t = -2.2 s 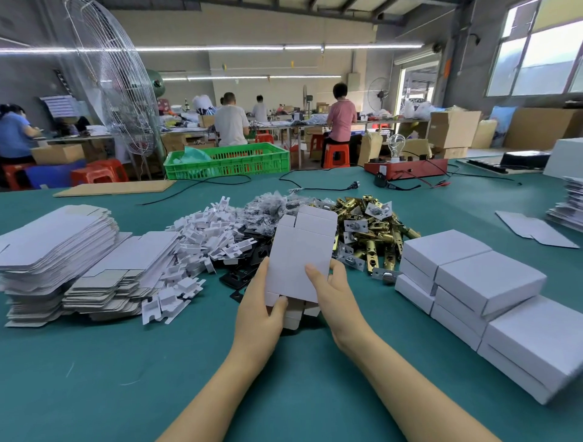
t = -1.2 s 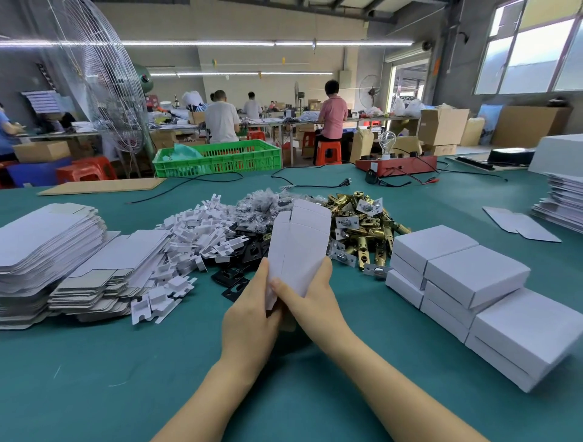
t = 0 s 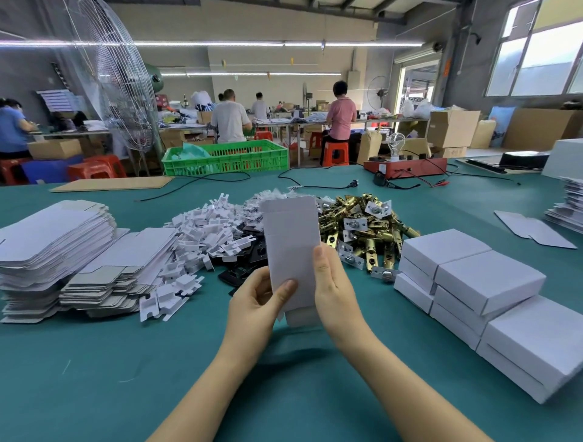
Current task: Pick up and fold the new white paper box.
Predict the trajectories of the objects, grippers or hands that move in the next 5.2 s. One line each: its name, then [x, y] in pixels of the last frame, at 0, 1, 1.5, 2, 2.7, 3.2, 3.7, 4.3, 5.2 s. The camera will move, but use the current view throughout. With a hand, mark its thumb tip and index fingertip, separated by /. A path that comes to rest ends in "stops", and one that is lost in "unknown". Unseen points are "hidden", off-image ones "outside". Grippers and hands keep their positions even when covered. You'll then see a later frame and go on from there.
white paper box: [293, 258] [289, 264] [292, 250] [297, 280] [300, 282] [297, 284] [295, 285] [300, 289] [300, 296]
left hand: [294, 283]/[289, 270] [282, 270]/[282, 262] [292, 288]/[280, 258] [291, 272]/[271, 234] [289, 276]/[280, 232] [276, 268]/[280, 245] [276, 267]/[276, 242] [281, 269]/[283, 244] [284, 268]/[285, 240]
right hand: [317, 247]/[298, 246] [309, 249]/[297, 249] [280, 265]/[289, 261] [315, 255]/[314, 224] [307, 258]/[320, 219] [304, 260]/[321, 224] [303, 258]/[313, 241] [311, 254]/[319, 250] [311, 242]/[310, 246]

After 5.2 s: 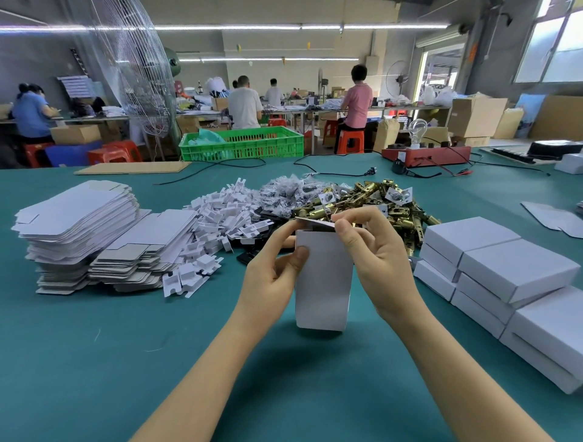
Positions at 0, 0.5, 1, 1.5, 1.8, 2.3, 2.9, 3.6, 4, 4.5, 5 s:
white paper box: [323, 275] [325, 276] [326, 278] [325, 281] [323, 282] [322, 283] [310, 285] [318, 289] [327, 292] [288, 252] [356, 265]
left hand: [307, 248]/[310, 220] [308, 252]/[311, 221] [306, 253]/[317, 226] [306, 247]/[317, 230] [302, 242]/[309, 235] [301, 240]/[313, 228] [287, 232]/[302, 223] [300, 232]/[314, 233] [316, 243]/[324, 235] [244, 234]/[236, 235] [344, 291]/[350, 266]
right hand: [336, 222]/[336, 226] [343, 223]/[338, 217] [344, 225]/[340, 222] [343, 228]/[338, 223] [337, 230]/[332, 226] [335, 231]/[328, 227] [331, 229]/[310, 222] [345, 232]/[331, 232] [345, 226]/[337, 229] [319, 251]/[324, 252] [377, 221]/[328, 244]

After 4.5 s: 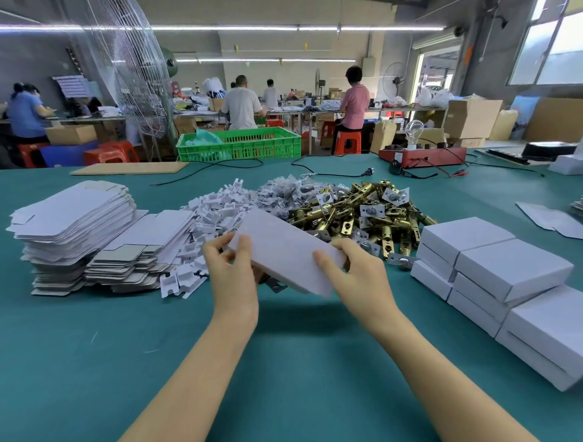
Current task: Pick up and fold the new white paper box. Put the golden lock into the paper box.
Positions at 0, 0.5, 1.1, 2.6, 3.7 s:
white paper box: [286, 252] [353, 265] [322, 268] [294, 266] [308, 269]
left hand: [242, 234]/[234, 235] [342, 291]/[348, 266] [310, 260]/[295, 238] [306, 271]/[294, 254] [316, 284]/[307, 268]
right hand: [317, 251]/[322, 252] [375, 221]/[326, 244] [337, 238]/[325, 236] [307, 218]/[298, 207] [322, 185]/[338, 178]

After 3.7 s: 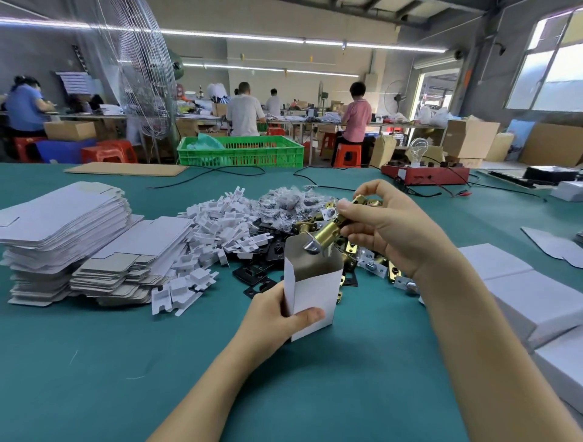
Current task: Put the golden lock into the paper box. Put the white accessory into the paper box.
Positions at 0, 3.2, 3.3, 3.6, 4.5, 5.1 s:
white plastic accessory: hidden hidden [198, 266] [282, 199] [308, 263] hidden
right hand: [337, 204]/[353, 198] [207, 283]/[200, 272] [194, 274]/[197, 259] [287, 194]/[279, 192] [308, 244]/[291, 252] [315, 231]/[311, 234]

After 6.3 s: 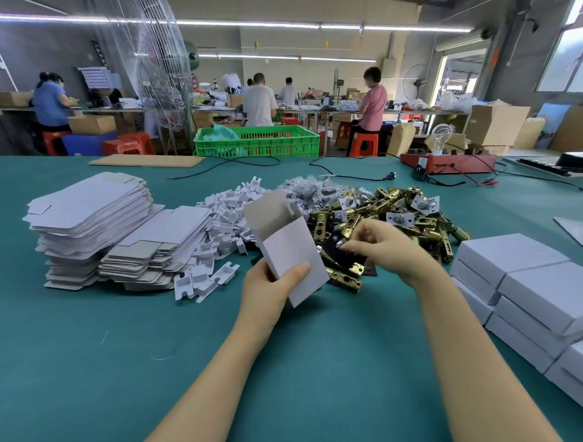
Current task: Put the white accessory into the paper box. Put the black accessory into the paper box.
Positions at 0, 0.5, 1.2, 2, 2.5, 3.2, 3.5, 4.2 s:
white paper box: [290, 253] [331, 278] [331, 283] [330, 283] [331, 281] [328, 277] stops
black strike plate: [351, 256] [365, 196] [332, 258] [329, 256] hidden hidden hidden hidden
left hand: [308, 265]/[297, 255] [340, 300]/[336, 277] [341, 302]/[338, 282] [342, 302]/[339, 279] [340, 303]/[338, 282] [338, 299]/[327, 263] [328, 277]/[301, 245] [339, 285]/[320, 259]
right hand: [344, 245]/[352, 246] [377, 188]/[379, 189] [330, 251]/[332, 248] [327, 251]/[326, 246] [345, 228]/[345, 230] [355, 239]/[328, 251] [354, 244]/[326, 261] [355, 234]/[334, 263]

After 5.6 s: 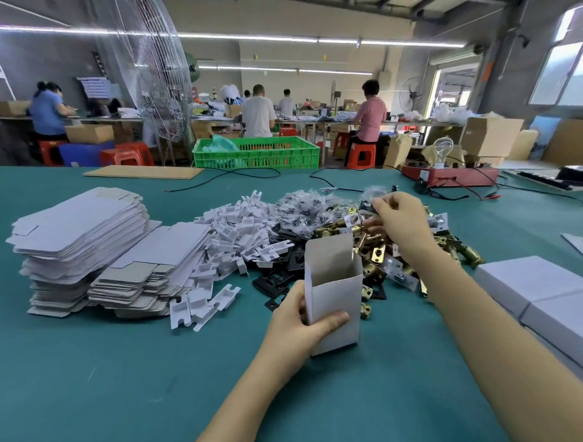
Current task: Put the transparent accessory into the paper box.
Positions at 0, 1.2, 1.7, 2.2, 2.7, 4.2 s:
white paper box: [333, 301] [338, 313] [343, 311] [344, 313] [341, 311] [346, 322]
small transparent accessory bag: [373, 198] [336, 287] [334, 292] hidden hidden hidden
left hand: [349, 316]/[334, 283] [351, 326]/[340, 292] [348, 310]/[348, 289] [331, 284]/[344, 290] [324, 282]/[344, 284] [312, 288]/[343, 291]
right hand: [374, 200]/[374, 209] [344, 270]/[330, 273] [374, 236]/[368, 244] [375, 269]/[341, 276] [361, 269]/[336, 279] [365, 274]/[358, 281]

